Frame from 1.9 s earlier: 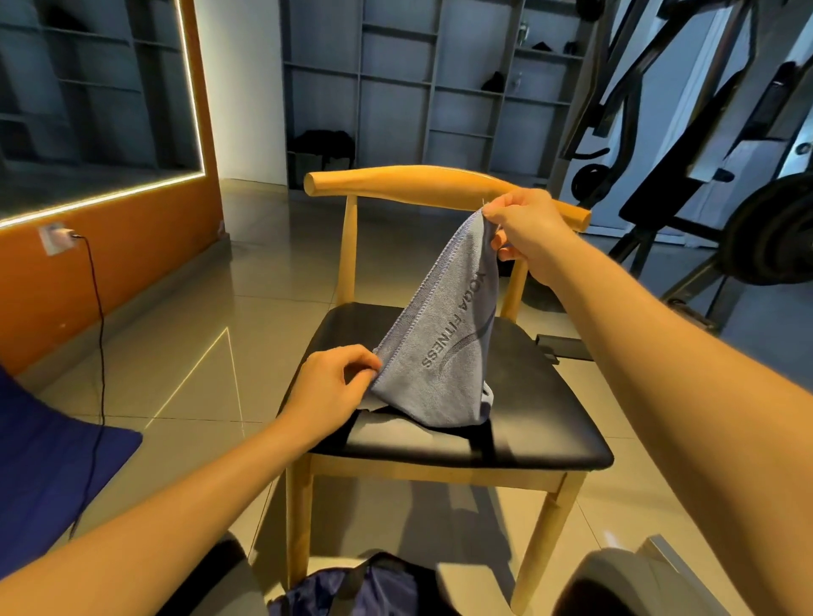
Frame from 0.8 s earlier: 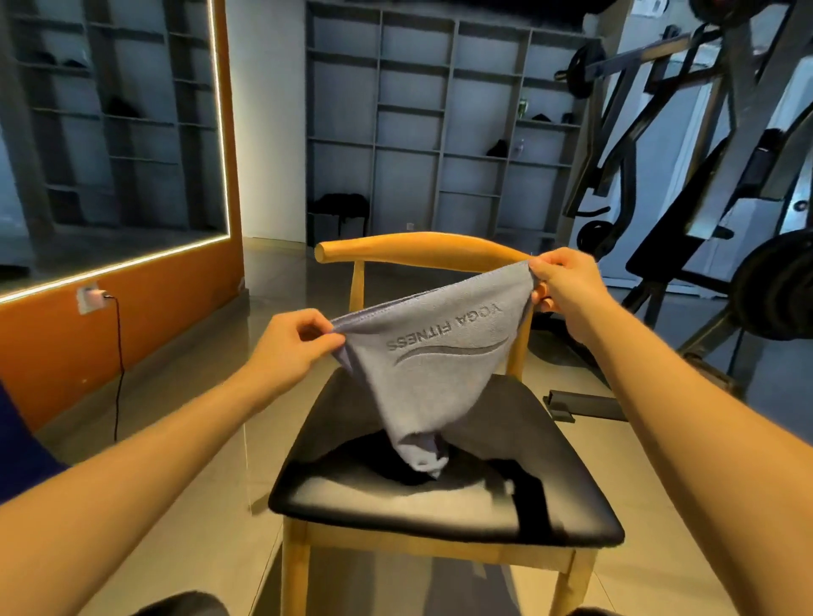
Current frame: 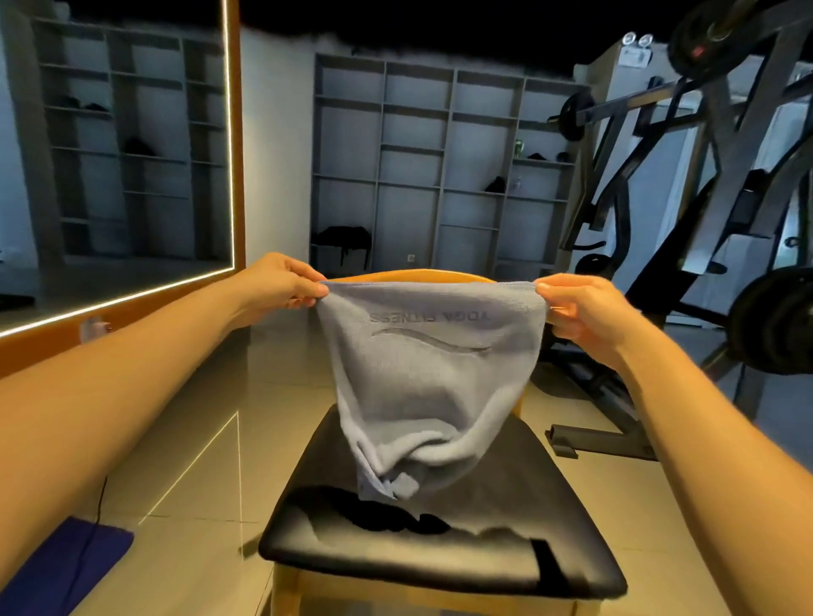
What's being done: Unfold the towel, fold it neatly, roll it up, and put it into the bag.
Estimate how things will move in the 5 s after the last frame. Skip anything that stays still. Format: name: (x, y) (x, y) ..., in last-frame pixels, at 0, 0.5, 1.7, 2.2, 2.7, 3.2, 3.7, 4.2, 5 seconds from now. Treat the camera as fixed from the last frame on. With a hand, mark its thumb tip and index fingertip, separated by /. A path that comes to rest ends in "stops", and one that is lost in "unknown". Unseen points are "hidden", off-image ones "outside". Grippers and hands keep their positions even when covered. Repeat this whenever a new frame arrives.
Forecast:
blue-grey towel: (429, 378) (431, 372) (420, 512) (418, 527) (432, 528) (430, 524) (417, 534) (421, 526) (422, 528)
left hand: (329, 291)/(330, 289) (333, 283)/(336, 285) (317, 553)/(305, 560) (315, 585)/(308, 584) (412, 497)/(400, 495) (416, 502)/(403, 493) (409, 423)/(395, 421) (394, 409)/(387, 414) (391, 404)/(380, 410)
right hand: (535, 288)/(521, 293) (531, 283)/(527, 284) (528, 568)/(523, 575) (521, 595)/(519, 598) (493, 473)/(503, 483) (504, 469)/(515, 474) (472, 439)/(480, 445) (484, 423)/(483, 428) (486, 425)/(485, 429)

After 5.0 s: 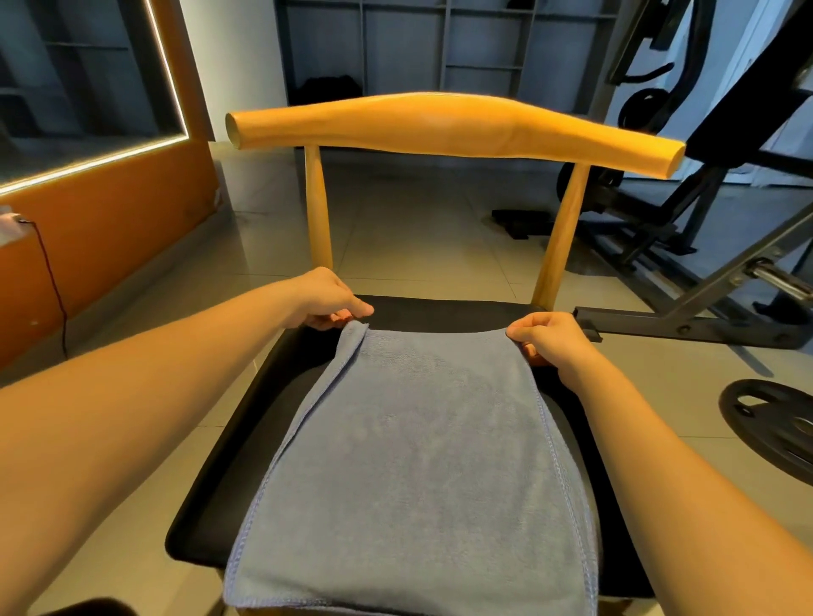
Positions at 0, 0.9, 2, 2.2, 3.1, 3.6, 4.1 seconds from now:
blue-grey towel: (422, 464) (411, 452) (407, 458) (413, 449) (412, 440) (415, 400) (409, 321)
left hand: (374, 308)/(359, 316) (312, 295)/(317, 297) (354, 322)/(342, 325) (348, 312)/(326, 321) (346, 299)/(337, 304) (312, 250)/(318, 251) (174, 104)/(223, 68)
right hand: (510, 328)/(507, 334) (512, 328)/(510, 329) (507, 346)/(523, 354) (518, 336)/(533, 344) (491, 307)/(497, 314) (538, 255)/(529, 261) (705, 56)/(703, 82)

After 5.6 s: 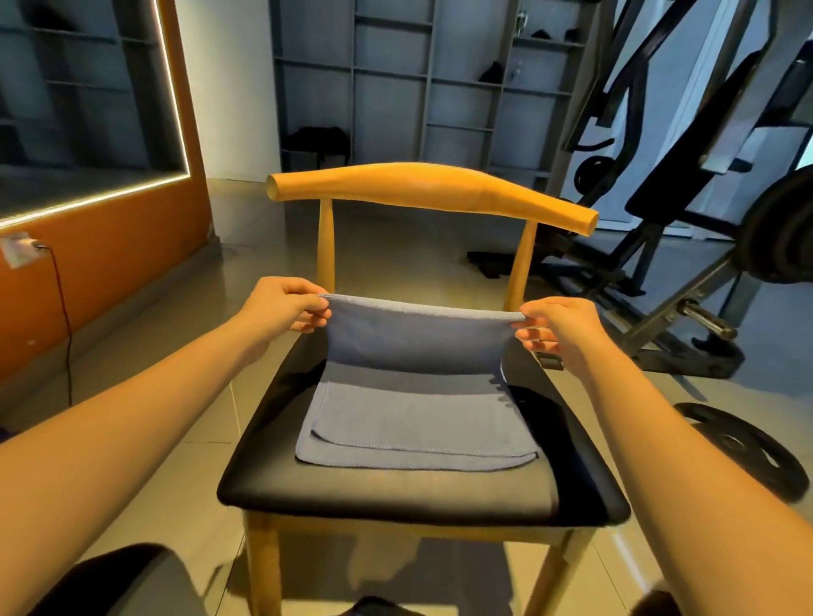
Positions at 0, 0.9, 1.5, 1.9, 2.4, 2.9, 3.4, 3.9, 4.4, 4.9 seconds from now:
blue-grey towel: (419, 387) (416, 424) (415, 419) (415, 419) (411, 413) (396, 422) (400, 409) (394, 412) stops
left hand: (326, 298)/(330, 298) (301, 450)/(304, 453) (350, 392)/(351, 354) (348, 379)/(338, 373) (346, 429)/(336, 440) (341, 443)/(346, 442) (343, 428)/(346, 431) (338, 424)/(337, 429) (331, 451)/(340, 434) (341, 419)/(334, 435)
right hand: (522, 309)/(523, 310) (537, 449)/(538, 449) (489, 387)/(502, 395) (495, 388)/(498, 383) (422, 320)/(426, 312) (403, 409)/(406, 414) (401, 496)/(407, 472) (432, 458)/(459, 479) (423, 484)/(432, 479) (438, 449)/(455, 473)

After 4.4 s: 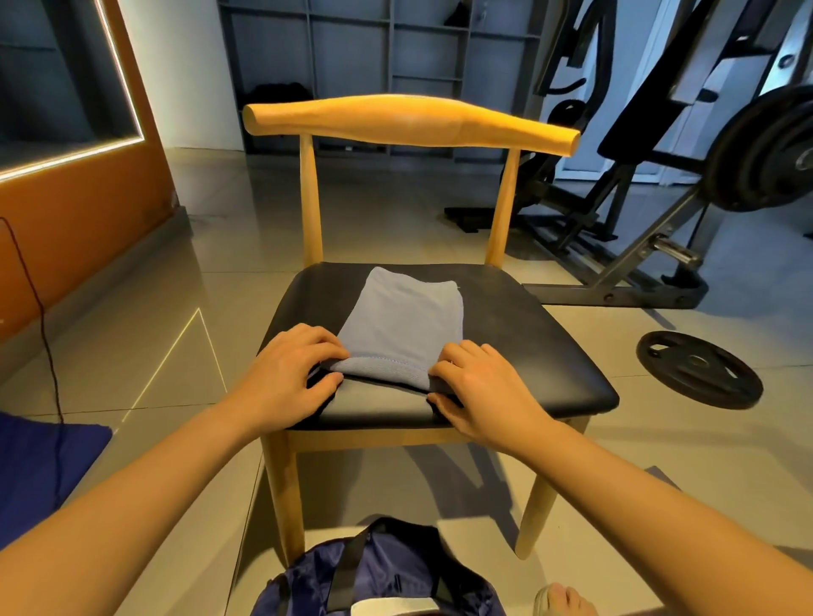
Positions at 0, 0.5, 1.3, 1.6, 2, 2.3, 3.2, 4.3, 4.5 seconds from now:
blue-grey towel: (400, 330) (402, 336) (404, 338) (404, 335) (405, 339) (404, 337) (411, 326) (406, 312) (402, 313)
left hand: (344, 369)/(349, 358) (348, 345)/(343, 359) (361, 337)/(345, 360) (367, 336)/(361, 338) (364, 339)/(360, 341) (372, 319)/(357, 328) (392, 319)/(396, 313) (400, 297)/(378, 306) (401, 298)/(367, 307)
right hand: (433, 391)/(441, 388) (445, 361)/(461, 382) (444, 364)/(470, 378) (438, 363)/(446, 366) (444, 362)/(469, 372) (444, 343)/(447, 333) (432, 316)/(432, 310) (441, 297)/(449, 319) (440, 298)/(445, 321)

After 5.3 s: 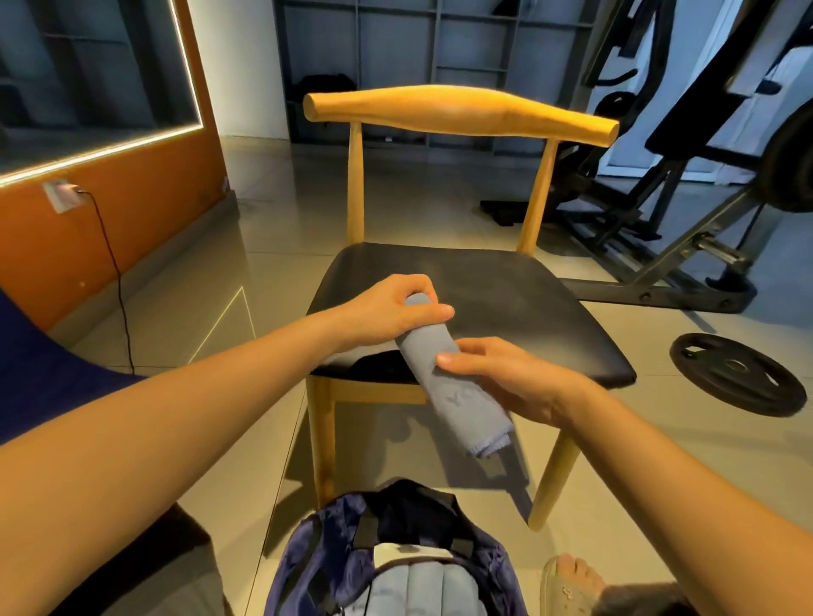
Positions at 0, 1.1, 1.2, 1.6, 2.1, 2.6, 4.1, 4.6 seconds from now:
blue-grey towel: (451, 381) outside outside (412, 614) (363, 601) (353, 599) outside outside
navy duffel bag: (396, 561) outside stops
left hand: (453, 307)/(436, 313) (395, 573)/(388, 558) (395, 574)/(390, 554) (377, 528)/(375, 538) (351, 533)/(354, 541) (357, 536)/(371, 538) outside/(372, 564) (358, 597)/(368, 568)
right hand: (430, 363)/(428, 370) outside outside (438, 607)/outside (383, 582)/(400, 590) (367, 578)/(379, 585) outside outside

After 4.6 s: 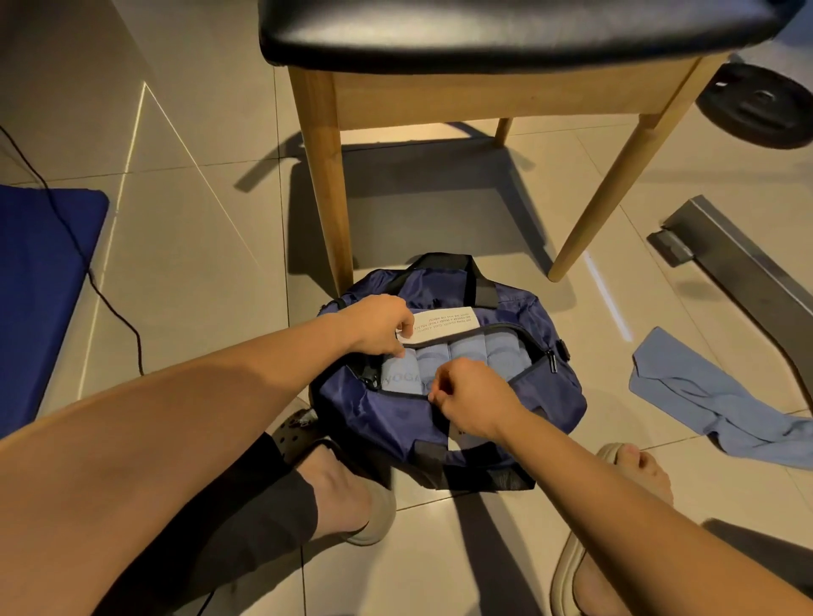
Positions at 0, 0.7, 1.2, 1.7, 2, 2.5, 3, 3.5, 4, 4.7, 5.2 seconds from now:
navy duffel bag: (445, 373) (445, 380) (457, 342) (457, 342) (457, 342) (457, 342) (457, 342) (457, 342) (457, 342) (457, 342) hidden
blue-grey towel: (718, 406) (718, 406) (718, 406) (772, 433) (775, 421) (772, 245) outside outside outside outside outside
left hand: (406, 353)/(408, 330) (476, 320)/(470, 313) (654, 349)/(648, 341) (642, 369)/(645, 371) (658, 314)/(660, 319) (804, 43)/(805, 53) outside unknown
right hand: (437, 390)/(440, 400) (522, 364)/(527, 370) (725, 393)/(736, 404) (715, 410)/(710, 392) (705, 387)/(720, 390) outside unknown

